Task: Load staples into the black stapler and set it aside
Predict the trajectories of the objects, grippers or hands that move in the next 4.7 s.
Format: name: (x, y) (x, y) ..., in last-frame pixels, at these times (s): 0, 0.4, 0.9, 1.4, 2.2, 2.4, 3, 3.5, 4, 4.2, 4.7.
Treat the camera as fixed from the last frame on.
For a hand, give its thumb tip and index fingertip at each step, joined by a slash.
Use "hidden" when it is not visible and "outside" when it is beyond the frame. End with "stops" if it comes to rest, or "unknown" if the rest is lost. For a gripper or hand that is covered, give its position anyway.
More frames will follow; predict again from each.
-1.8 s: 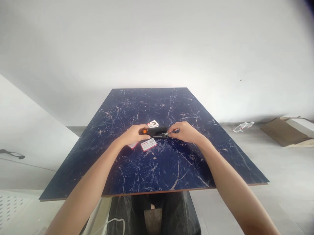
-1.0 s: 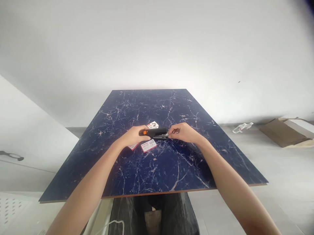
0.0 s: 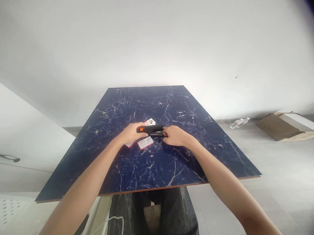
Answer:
black stapler with orange button: (151, 130) (156, 125) (161, 126) (162, 125) (161, 129) stops
red and white staple box: (145, 142) (145, 142) (150, 138) (150, 134) (151, 136) (153, 139) stops
red and white staple box: (130, 144) (130, 144) (130, 144) (130, 144) (130, 144) (130, 144) (138, 130) (153, 135) stops
left hand: (148, 135)/(146, 131) (158, 133)/(154, 117) (152, 143)/(156, 135) (150, 137)/(153, 131) (152, 140)/(154, 127) (132, 134)/(136, 123) (141, 135)/(142, 125) (155, 142)/(155, 130) (156, 136)/(155, 123) (147, 127)/(150, 123) (150, 141)/(153, 124)
right hand: (165, 139)/(166, 139) (166, 130)/(163, 127) (163, 123)/(164, 116) (160, 127)/(163, 116) (161, 126)/(162, 119) (169, 116)/(168, 114) (179, 108)/(173, 112) (189, 107)/(186, 111) (186, 108)/(182, 113) (184, 107)/(179, 114) (166, 122)/(170, 129)

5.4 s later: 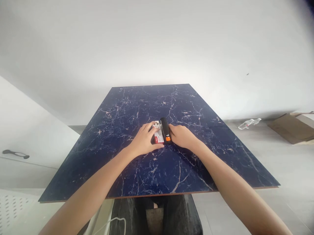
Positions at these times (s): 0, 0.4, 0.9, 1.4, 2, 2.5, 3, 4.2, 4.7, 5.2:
black stapler with orange button: (165, 129) (165, 129) hidden hidden hidden (219, 111) stops
red and white staple box: (159, 142) (158, 142) hidden hidden hidden (211, 121) stops
red and white staple box: (158, 136) (158, 135) hidden hidden hidden (210, 116) stops
small white printed box: (156, 125) (156, 125) (154, 125) (172, 117) (206, 109) stops
left hand: (163, 147)/(161, 129) (160, 146)/(155, 117) (132, 117)/(130, 106) (131, 118)/(135, 110) (139, 119)/(143, 113) (142, 120)/(145, 114) (146, 124)/(147, 116) (162, 148)/(165, 135) stops
right hand: (170, 131)/(169, 132) (170, 124)/(167, 123) (148, 137)/(151, 126) (171, 126)/(170, 120) (206, 116)/(203, 111) (217, 114)/(222, 109) (207, 120)/(219, 107) (155, 146)/(148, 128) (153, 143)/(148, 128) (154, 142)/(148, 128)

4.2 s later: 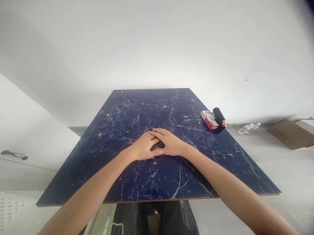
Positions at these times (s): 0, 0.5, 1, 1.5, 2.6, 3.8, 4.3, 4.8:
black stapler with orange button: (219, 117) (219, 117) (219, 117) (219, 117) (133, 119) (112, 120) stops
small white printed box: (205, 114) (205, 114) (205, 114) (205, 114) (129, 118) (110, 115) stops
left hand: (162, 152)/(166, 139) (163, 151)/(166, 139) (162, 150)/(166, 139) (155, 138)/(160, 134) (126, 119)/(130, 117) (110, 125)/(113, 120) stops
right hand: (156, 150)/(149, 131) (154, 147)/(149, 132) (154, 146)/(149, 132) (169, 125)/(172, 109) (132, 123)/(138, 118) (127, 120)/(122, 117) (131, 119)/(127, 119) (129, 118)/(127, 119)

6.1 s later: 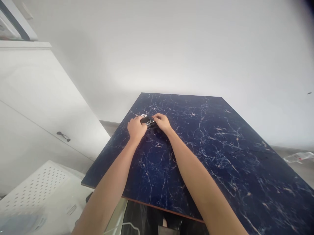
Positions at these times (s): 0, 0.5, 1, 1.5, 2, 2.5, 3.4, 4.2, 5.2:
red and white staple box: hidden hidden hidden hidden hidden hidden hidden (134, 113) (132, 125)
left hand: (141, 125)/(144, 120) (142, 125)/(144, 120) (142, 125)/(144, 120) (142, 125)/(144, 120) (142, 125)/(144, 120) (142, 125)/(144, 121) (132, 120)/(136, 120) (134, 114)/(133, 112) (165, 128)/(166, 129)
right hand: (154, 120)/(151, 119) (150, 123)/(147, 121) (162, 115)/(160, 112) (158, 119)/(154, 116) (154, 121)/(150, 113) (153, 122)/(148, 119) (152, 124)/(150, 125) (153, 121)/(150, 122) (171, 122)/(167, 124)

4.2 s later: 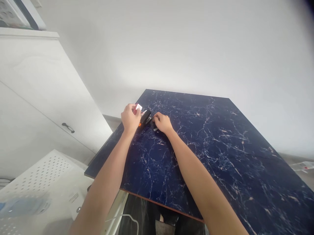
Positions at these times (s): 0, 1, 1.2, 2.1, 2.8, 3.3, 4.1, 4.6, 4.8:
black stapler with orange button: (145, 119) (145, 119) (145, 119) (145, 119) (145, 119) (145, 119) (178, 141) stops
red and white staple box: hidden (150, 123) (150, 123) (150, 123) (150, 123) (150, 123) (180, 152) stops
red and white staple box: (138, 108) (135, 121) (135, 121) (135, 121) (135, 121) hidden hidden hidden hidden
small white printed box: (144, 112) (144, 112) (144, 112) (144, 112) (144, 112) (144, 112) (189, 134) stops
silver strip of staples: (155, 129) (155, 129) (155, 129) (155, 129) (155, 129) (155, 129) (184, 162) stops
left hand: (138, 109)/(137, 107) (168, 125)/(170, 126) (185, 131)/(184, 134) (193, 139)/(193, 138) (163, 110)/(164, 108) (145, 109)/(147, 112) (181, 130)/(183, 134) (180, 132)/(183, 134) (179, 131)/(181, 135)
right hand: (156, 118)/(153, 118) (175, 120)/(171, 122) (195, 122)/(195, 129) (197, 138)/(197, 143) (196, 139)/(195, 141) (195, 140)/(196, 142) (196, 139)/(194, 140) (189, 145)/(187, 145) (188, 145)/(186, 144)

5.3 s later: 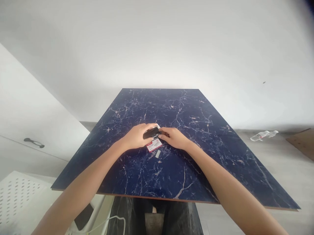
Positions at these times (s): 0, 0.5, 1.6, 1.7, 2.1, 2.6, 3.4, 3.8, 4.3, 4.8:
silver strip of staples: (158, 154) (158, 154) (172, 122) (174, 120) (167, 127) (167, 128) (168, 126) (167, 129) (165, 133) (165, 134)
right hand: (160, 136)/(159, 135) (171, 131)/(168, 130) (173, 123)/(173, 126) (175, 120)/(174, 124) (168, 127)/(165, 125) (166, 130)/(164, 128) (168, 127)/(167, 127) (167, 131)/(165, 128) (166, 135)/(162, 134) (165, 135)/(163, 134)

